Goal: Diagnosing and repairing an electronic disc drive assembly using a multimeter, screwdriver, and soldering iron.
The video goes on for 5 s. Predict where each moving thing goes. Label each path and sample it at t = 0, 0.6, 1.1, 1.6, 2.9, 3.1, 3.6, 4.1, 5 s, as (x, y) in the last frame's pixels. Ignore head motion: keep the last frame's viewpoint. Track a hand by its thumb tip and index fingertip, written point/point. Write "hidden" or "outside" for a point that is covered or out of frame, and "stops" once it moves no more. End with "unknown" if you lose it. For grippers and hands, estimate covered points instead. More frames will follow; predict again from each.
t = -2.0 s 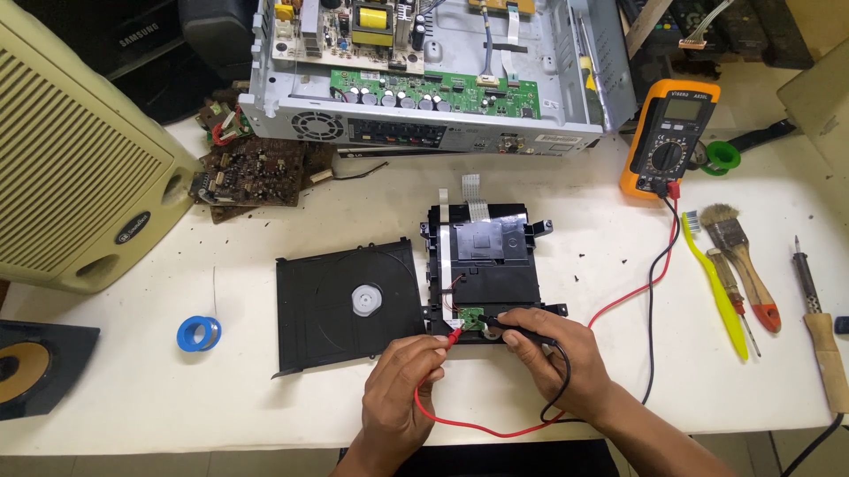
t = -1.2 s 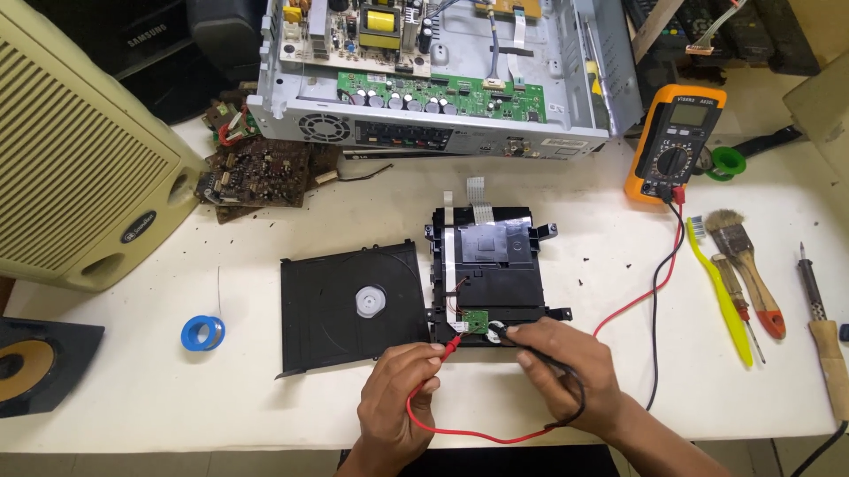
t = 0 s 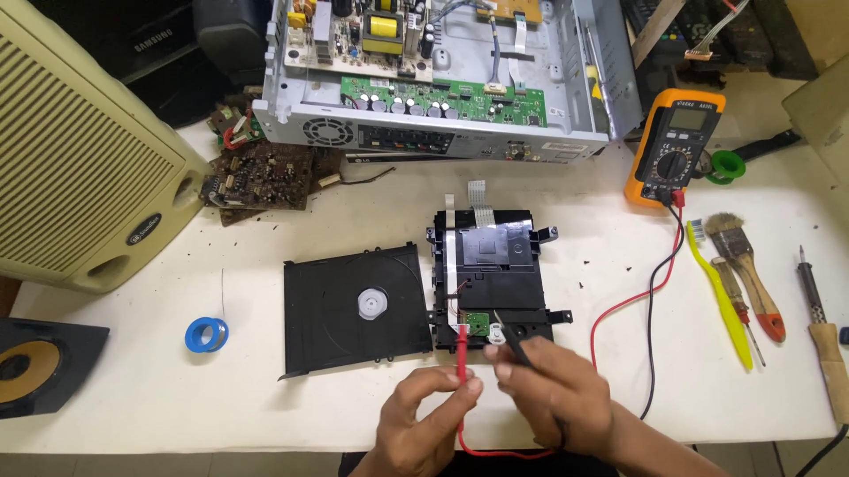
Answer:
red multimeter probe: (462, 355) (537, 335) (540, 326) (540, 286) (445, 228) (447, 219) (470, 224) (479, 245) (459, 286)
black multimeter probe: (516, 348) (567, 343) (572, 333) (580, 283) (475, 199) (476, 193) (535, 218) (557, 276) (483, 380)
black disc drive assembly with ribbon cables: (491, 281) (491, 281) (491, 281) (490, 280) (489, 284) (491, 282) (492, 283) (506, 308) (505, 313)
left hand: (458, 398)/(473, 380) (438, 255)/(442, 239) (441, 201)/(453, 183) (448, 203)/(460, 199) (433, 200)/(458, 190) (455, 223)/(460, 199) (440, 222)/(452, 202) (446, 241)/(467, 224) (457, 258)/(460, 223)
right hand: (514, 384)/(504, 368) (546, 354)/(545, 359) (548, 348)/(547, 348) (546, 316)/(548, 313) (462, 226)/(460, 226) (465, 219)/(463, 219) (510, 253)/(514, 236) (531, 311)/(540, 287) (483, 402)/(476, 393)

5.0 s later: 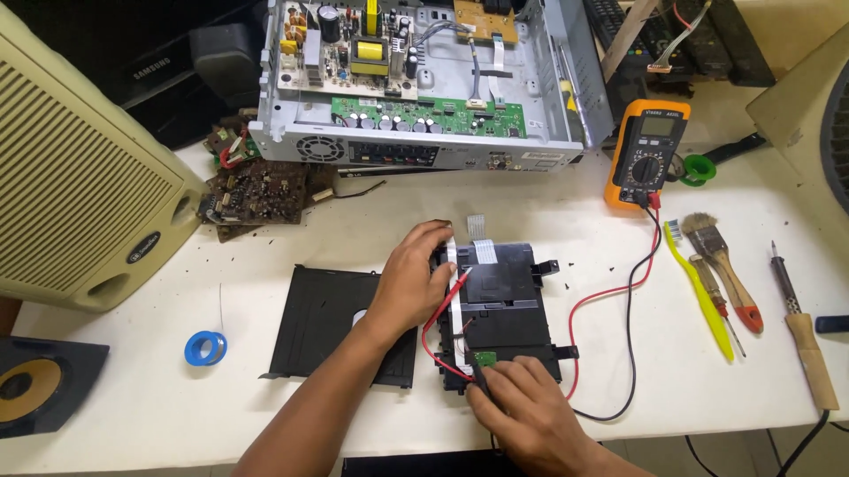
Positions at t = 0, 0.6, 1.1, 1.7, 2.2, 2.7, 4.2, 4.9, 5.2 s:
red multimeter probe: (454, 290) (452, 294) (435, 315) (406, 296) (409, 298) (413, 292) (416, 290) (401, 295) (392, 285)
black multimeter probe: (479, 378) (549, 339) (502, 359) (507, 341) (423, 293) (412, 286) (446, 249) (442, 239) (425, 239)
black disc drive assembly with ribbon cables: (497, 313) (499, 292) (505, 293) (505, 292) (509, 293) (509, 294) (507, 304) stops
left hand: (450, 263)/(452, 231) (424, 254)/(427, 239) (429, 275)/(428, 255) (428, 304)/(428, 259) (410, 272)/(423, 252) (407, 286)/(422, 252) (423, 268)/(417, 269) (416, 276)/(413, 269) (412, 271)/(402, 261)
right hand: (480, 399)/(473, 391) (542, 361)/(534, 354) (483, 376)/(483, 385) (480, 374)/(484, 354) (405, 329)/(405, 303) (424, 314)/(406, 316) (439, 272)/(430, 266) (438, 265)/(429, 258) (429, 258)/(421, 256)

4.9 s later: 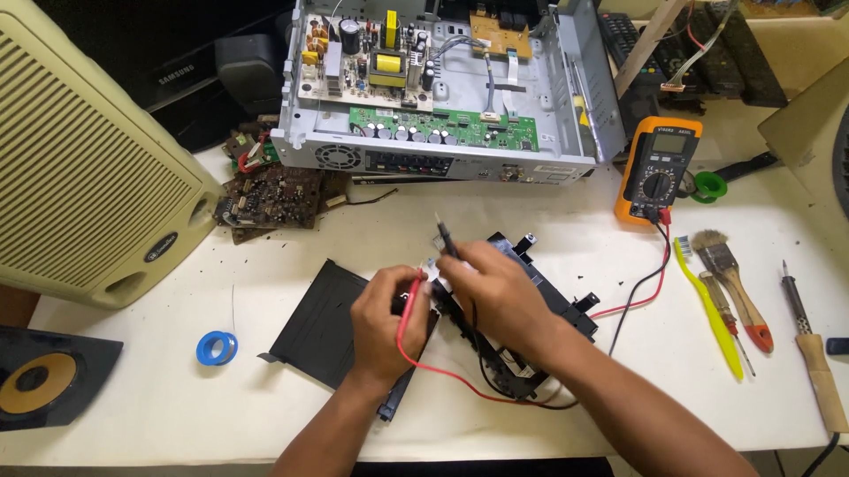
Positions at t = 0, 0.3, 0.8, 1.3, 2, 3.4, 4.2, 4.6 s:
red multimeter probe: (410, 301) (401, 291) (403, 285) stops
black multimeter probe: (451, 248) (434, 247) (452, 228) (455, 227) (455, 228) (485, 235) (585, 377) (598, 368)
left hand: (425, 283)/(422, 276) (420, 278)/(411, 268) (431, 270)/(418, 264) (438, 267)/(420, 265) (438, 265)/(420, 263) (432, 267)/(419, 263) stops
right hand: (446, 272)/(438, 266) (437, 266)/(430, 264) (439, 249)/(436, 243) (442, 251)/(440, 239) (441, 252)/(439, 240) (474, 245)/(458, 231) (603, 396)/(581, 374) (588, 373)/(584, 362)

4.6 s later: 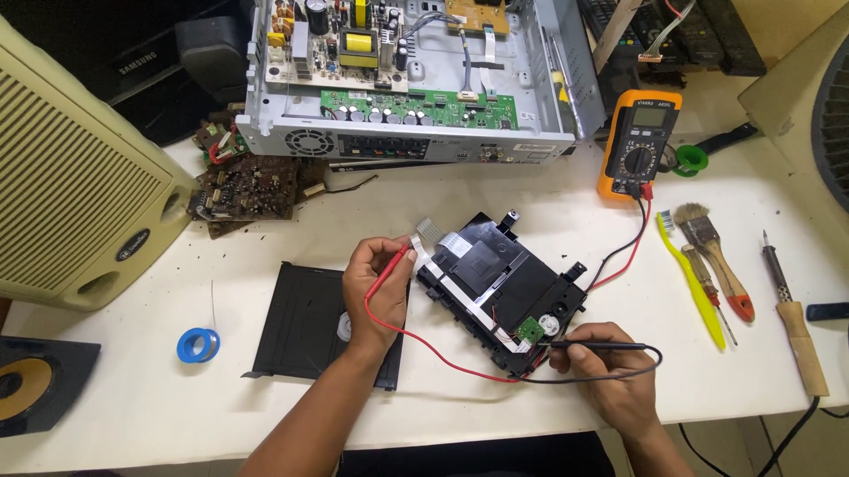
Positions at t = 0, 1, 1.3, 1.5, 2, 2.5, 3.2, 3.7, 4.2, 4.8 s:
black multimeter probe: (584, 344) (584, 345) (583, 344) (583, 344) (584, 345) (603, 354) (452, 226) (441, 224) stops
right hand: (573, 350)/(570, 340) (561, 348)/(557, 339) (561, 348)/(556, 340) (561, 349)/(555, 341) (560, 349)/(557, 341) (585, 357)/(581, 342) (436, 232)/(426, 225) (422, 236)/(414, 226) stops

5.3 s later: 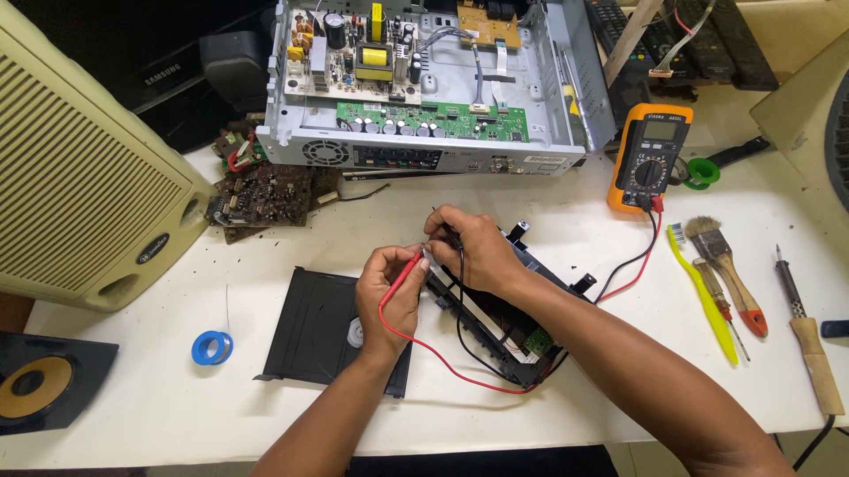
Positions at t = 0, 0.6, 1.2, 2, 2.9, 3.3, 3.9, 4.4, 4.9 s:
black multimeter probe: (451, 232) (451, 233) (450, 234) (450, 234) (450, 235) (450, 235) (501, 246) (610, 349) (591, 353)
right hand: (433, 244)/(427, 236) (434, 245)/(426, 235) (432, 245)/(428, 235) (432, 244)/(426, 235) (432, 245)/(427, 236) (432, 245)/(427, 235) (490, 263)/(466, 234) (592, 355)/(590, 334) (584, 351)/(574, 345)

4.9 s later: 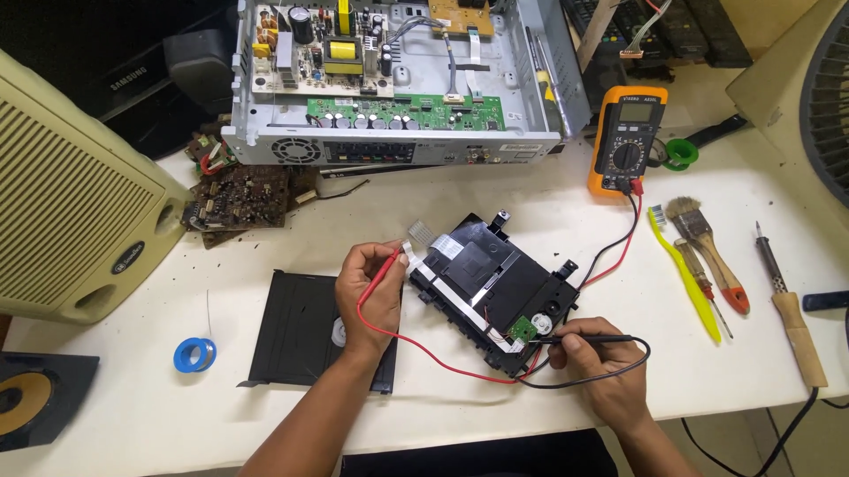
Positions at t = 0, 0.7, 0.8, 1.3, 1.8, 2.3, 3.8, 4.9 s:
black multimeter probe: (574, 339) (572, 339) (572, 339) (571, 342) (573, 343) (574, 346) (432, 226) (430, 226)
right hand: (568, 337)/(558, 332) (560, 337)/(552, 336) (559, 337)/(551, 336) (557, 342)/(550, 338) (557, 343)/(549, 339) (556, 346)/(551, 343) (413, 241)/(407, 227) (415, 241)/(407, 228)

